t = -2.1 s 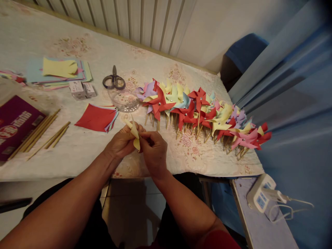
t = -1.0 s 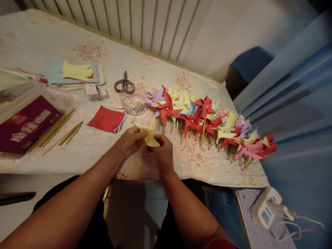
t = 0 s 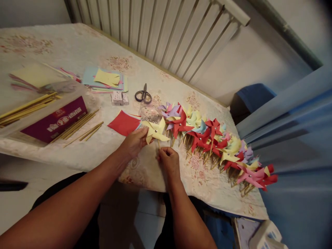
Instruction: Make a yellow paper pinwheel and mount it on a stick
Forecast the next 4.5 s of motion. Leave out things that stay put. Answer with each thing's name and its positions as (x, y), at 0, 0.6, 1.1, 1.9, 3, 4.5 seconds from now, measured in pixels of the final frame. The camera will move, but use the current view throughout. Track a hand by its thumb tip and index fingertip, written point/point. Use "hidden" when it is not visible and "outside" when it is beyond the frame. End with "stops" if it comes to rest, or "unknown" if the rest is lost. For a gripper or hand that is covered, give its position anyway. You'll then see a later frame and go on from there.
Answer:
yellow paper pinwheel on a stick: (157, 132) (157, 131) (157, 131) (157, 131) (156, 131) (168, 176)
left hand: (149, 129)/(151, 131) (152, 132)/(152, 134) (152, 133)/(154, 135) (158, 140)/(157, 138) (155, 142)/(156, 139) (134, 199)/(137, 198)
right hand: (160, 150)/(159, 153) (159, 150)/(159, 152) (159, 149)/(159, 152) (159, 149)/(158, 152) (158, 149)/(157, 152) (166, 201)/(165, 200)

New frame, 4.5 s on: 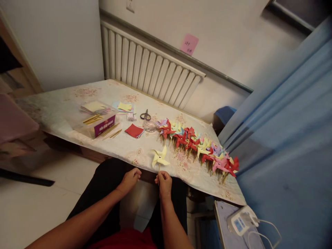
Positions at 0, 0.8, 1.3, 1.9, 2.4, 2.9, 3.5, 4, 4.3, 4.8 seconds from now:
yellow paper pinwheel on a stick: (160, 158) (157, 161) (157, 161) (157, 159) (158, 160) (154, 162) stops
left hand: (138, 175)/(140, 175) (150, 192)/(148, 193) (153, 193)/(150, 196) (151, 198)/(148, 199) (139, 176)/(139, 178) (137, 165)/(139, 167) (143, 161)/(143, 163) (145, 164)/(144, 164) (146, 165)/(145, 165) (148, 175)/(146, 173)
right hand: (158, 171)/(158, 174) (151, 181)/(150, 182) (150, 182)/(149, 184) (152, 181)/(151, 179) (153, 181)/(151, 179) (151, 182)/(149, 180) (149, 184)/(147, 183) stops

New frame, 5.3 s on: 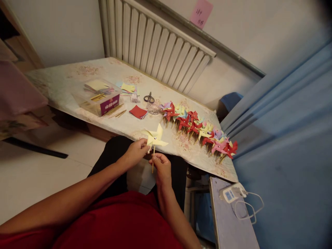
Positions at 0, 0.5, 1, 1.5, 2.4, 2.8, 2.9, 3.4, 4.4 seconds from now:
left hand: (151, 148)/(150, 148) (154, 143)/(153, 141) (154, 143)/(154, 142) (154, 143)/(153, 144) (150, 147)/(150, 147) (150, 150)/(149, 150) (150, 150)/(148, 151) (153, 152)/(149, 155) (155, 154)/(152, 156)

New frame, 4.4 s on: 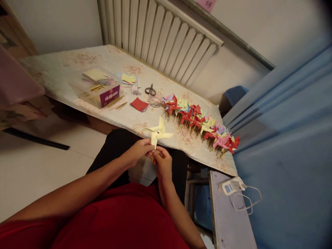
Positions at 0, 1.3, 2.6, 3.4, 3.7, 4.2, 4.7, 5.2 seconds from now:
yellow paper pinwheel on a stick: (158, 133) (157, 133) (158, 132) (164, 132) stops
left hand: (156, 148)/(154, 150) (157, 148)/(153, 149) (158, 146)/(154, 149) (138, 130)/(137, 131) (139, 130)/(137, 131) (139, 130)/(137, 132) (145, 131)/(145, 133) (158, 138)/(156, 137)
right hand: (154, 152)/(153, 148) (154, 153)/(153, 147) (153, 158)/(152, 156) (160, 155)/(159, 153) (161, 154)/(159, 152) (161, 154)/(159, 152) (160, 154)/(158, 153) (158, 155)/(156, 155)

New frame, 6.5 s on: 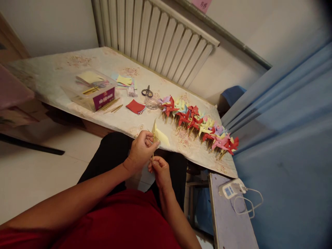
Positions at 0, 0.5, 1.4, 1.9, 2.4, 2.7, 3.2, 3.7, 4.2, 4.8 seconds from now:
yellow paper pinwheel on a stick: (158, 137) (157, 136) (152, 134) (151, 135) (155, 141) (154, 145) stops
left hand: (158, 142)/(152, 137) (156, 142)/(151, 137) (148, 134)/(149, 137) (147, 134)/(148, 137) (152, 140)/(152, 143) (155, 144)/(154, 147) (154, 144)/(151, 144) stops
right hand: (152, 161)/(150, 161) (150, 161)/(149, 161) (144, 164)/(146, 164) (146, 165)/(146, 165) (163, 143)/(161, 140) (155, 139)/(152, 137) (163, 142)/(158, 143) (164, 146)/(158, 144) stops

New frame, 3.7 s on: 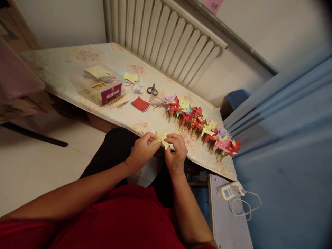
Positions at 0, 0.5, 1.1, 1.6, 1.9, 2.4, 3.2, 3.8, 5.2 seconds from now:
yellow paper pinwheel on a stick: (162, 140) (162, 140) (161, 141) (161, 141) (158, 138) (158, 136) (158, 136) (161, 137) (172, 136)
left hand: (160, 143)/(157, 142) (160, 142)/(158, 142) (160, 144)/(158, 143) (160, 143)/(158, 142) (159, 138)/(155, 141) (155, 135)/(155, 138) (152, 137)/(157, 140) (145, 139)/(144, 141) (130, 128)/(126, 129)
right hand: (170, 144)/(164, 141) (169, 144)/(164, 142) (169, 144)/(164, 143) (168, 144)/(163, 142) (172, 145)/(171, 139) (168, 155)/(166, 151) (144, 161)/(145, 162) (152, 159)/(153, 159) (163, 152)/(163, 153)

